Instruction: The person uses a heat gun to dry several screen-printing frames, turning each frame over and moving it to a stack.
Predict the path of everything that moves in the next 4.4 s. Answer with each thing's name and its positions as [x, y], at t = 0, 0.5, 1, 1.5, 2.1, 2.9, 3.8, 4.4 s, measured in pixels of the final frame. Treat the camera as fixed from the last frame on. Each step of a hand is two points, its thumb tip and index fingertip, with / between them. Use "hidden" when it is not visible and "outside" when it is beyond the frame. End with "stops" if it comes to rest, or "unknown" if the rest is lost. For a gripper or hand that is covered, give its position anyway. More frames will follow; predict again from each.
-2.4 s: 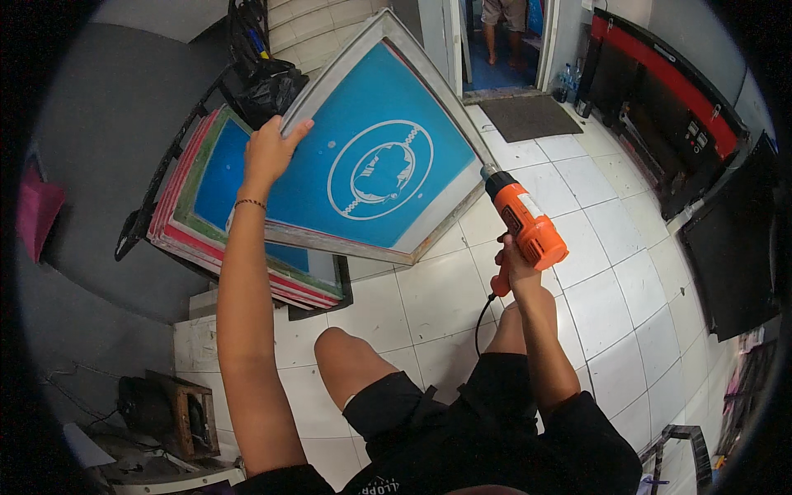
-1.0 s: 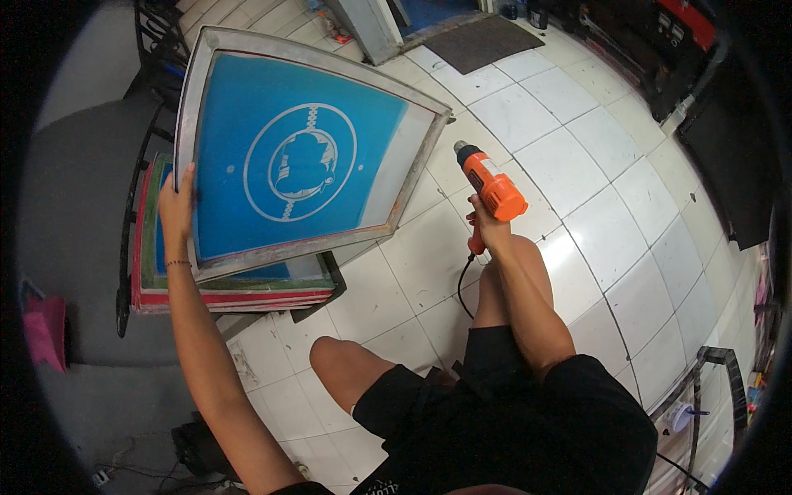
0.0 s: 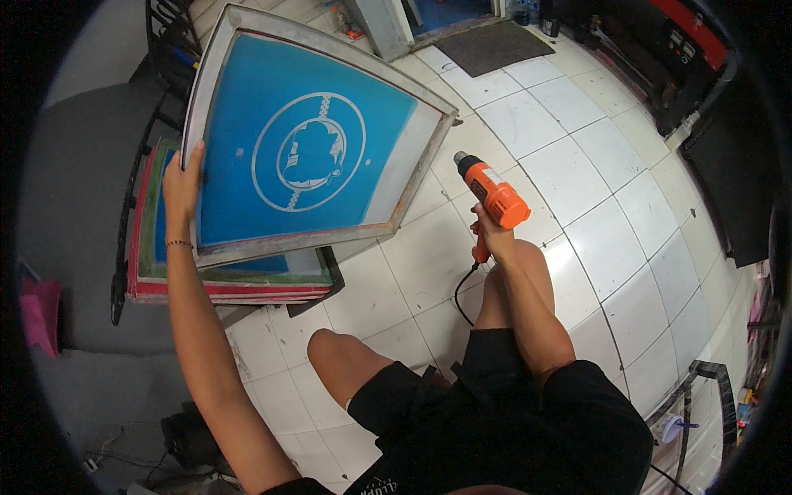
orange heat gun: [493, 193] [473, 205] [458, 217] [442, 231] [442, 233] [453, 223] [479, 200] [490, 194]
right hand: [475, 206]/[480, 205] [458, 218]/[463, 216] [444, 232]/[449, 231] [430, 246]/[436, 248] [430, 247]/[436, 250] [438, 238]/[444, 236] [462, 215]/[467, 215] [469, 207]/[472, 210]

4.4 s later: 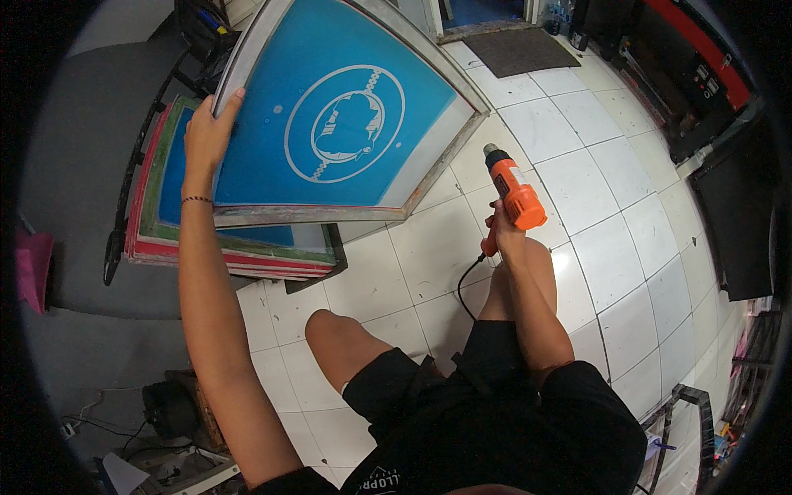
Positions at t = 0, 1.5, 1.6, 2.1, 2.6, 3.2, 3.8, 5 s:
orange heat gun: [515, 193] [512, 195] [510, 195] [504, 198] [492, 203] [473, 214] [461, 222] [466, 219]
right hand: [494, 202]/[495, 206] [494, 204]/[498, 205] [492, 204]/[496, 206] [486, 208]/[490, 208] [476, 215]/[481, 211] [458, 228]/[462, 228] [450, 236]/[455, 236] [453, 233]/[460, 229]

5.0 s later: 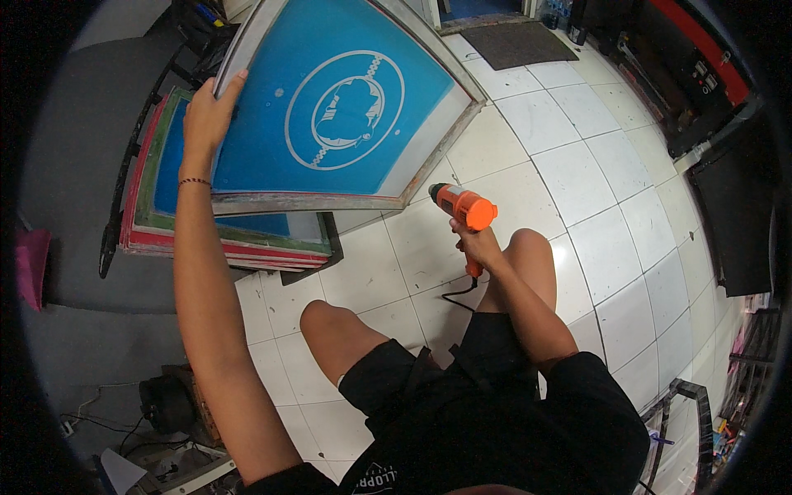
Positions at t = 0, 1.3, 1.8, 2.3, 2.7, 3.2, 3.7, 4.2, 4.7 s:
orange heat gun: [465, 208] [481, 196] [490, 192] [499, 187] [505, 185] [513, 182] [515, 184] [508, 186] [502, 189]
right hand: [452, 221]/[459, 218] [463, 211]/[471, 204] [473, 205]/[478, 203] [479, 198]/[485, 197] [483, 194]/[490, 193] [493, 191]/[494, 198] [495, 191]/[497, 195] [489, 195]/[493, 196] [483, 197]/[489, 197]

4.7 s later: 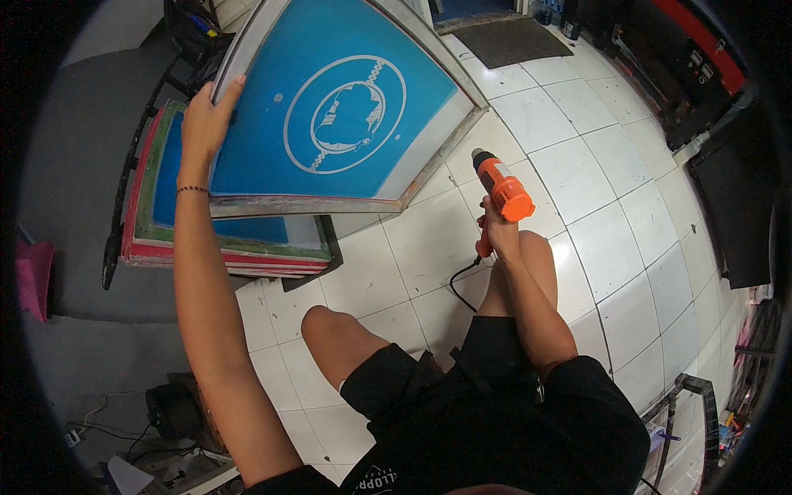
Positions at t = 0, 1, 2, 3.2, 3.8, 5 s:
orange heat gun: [502, 189] [497, 191] [489, 195] [474, 203] [474, 204] [509, 178]
right hand: [484, 199]/[490, 198] [480, 201]/[484, 199] [476, 204]/[479, 206] [461, 217]/[465, 219] [460, 219]/[466, 222] [488, 189]/[493, 189]

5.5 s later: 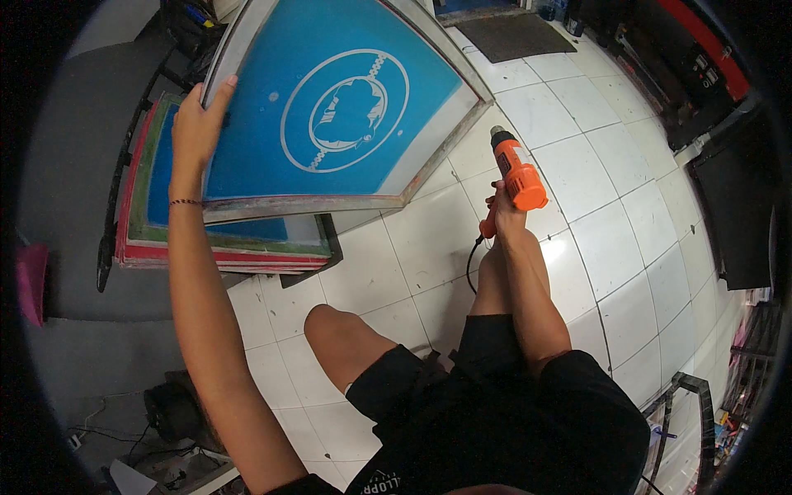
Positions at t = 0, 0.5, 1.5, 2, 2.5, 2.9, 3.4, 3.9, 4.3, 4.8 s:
blue screen-printing frame with circular logo: [342, 105] [342, 105] [342, 103] [343, 104] [341, 105] [341, 105] [333, 106] [326, 105] stops
orange heat gun: [519, 173] [523, 174] [519, 180] [521, 179] [518, 180] [484, 202] [454, 244] [432, 258] [426, 252] [401, 251]
left hand: [235, 78]/[223, 97] [234, 78]/[221, 95] [240, 75]/[225, 90] [240, 72]/[226, 87] [237, 74]/[224, 90] [240, 72]/[228, 84] [245, 72]/[217, 76] [246, 70]/[223, 77] [249, 68]/[229, 79] [233, 61]/[232, 87]
right hand: [497, 183]/[500, 180] [501, 183]/[506, 181] [500, 189]/[505, 188] [497, 190]/[503, 192] [497, 191]/[501, 193] [468, 215]/[472, 214] [438, 266]/[445, 259] [408, 305]/[407, 280] [398, 306]/[400, 276] [371, 311]/[373, 281]

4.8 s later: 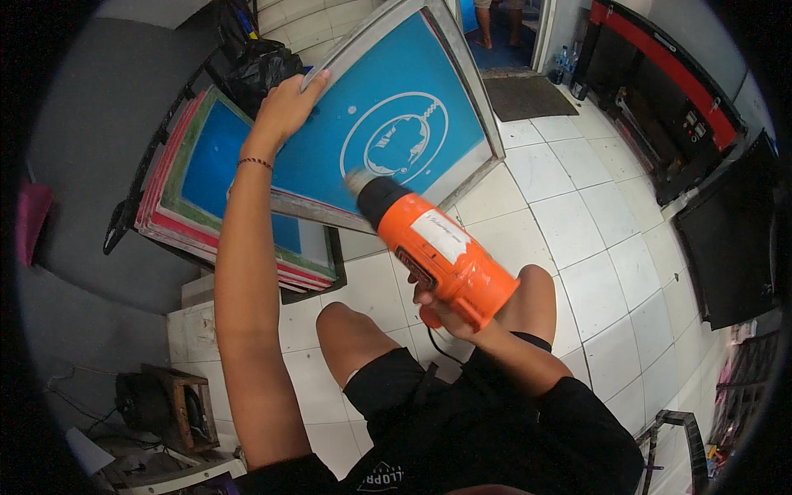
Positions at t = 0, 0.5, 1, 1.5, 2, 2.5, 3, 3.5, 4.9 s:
blue screen-printing frame with circular logo: [384, 129] [382, 129] [380, 131] [382, 131] [374, 83] [354, 14] outside [334, 8] [366, 2]
orange heat gun: [438, 252] [425, 264] [449, 257] [487, 243] [556, 253] [566, 251] [637, 199] [530, 208] [447, 256]
left hand: [327, 72]/[309, 94] [327, 73]/[308, 91] [330, 71]/[311, 90] [335, 93]/[302, 89] [262, 116]/[248, 125] [269, 128]/[282, 125] [274, 124]/[289, 117] [270, 137]/[288, 127] [283, 135]/[305, 127]
right hand: [408, 301]/[409, 277] [402, 316]/[403, 286] [414, 297]/[422, 282] [455, 280]/[461, 263] [536, 317]/[533, 274] [552, 323]/[545, 269] [623, 259]/[608, 210] [521, 226]/[537, 214] outside

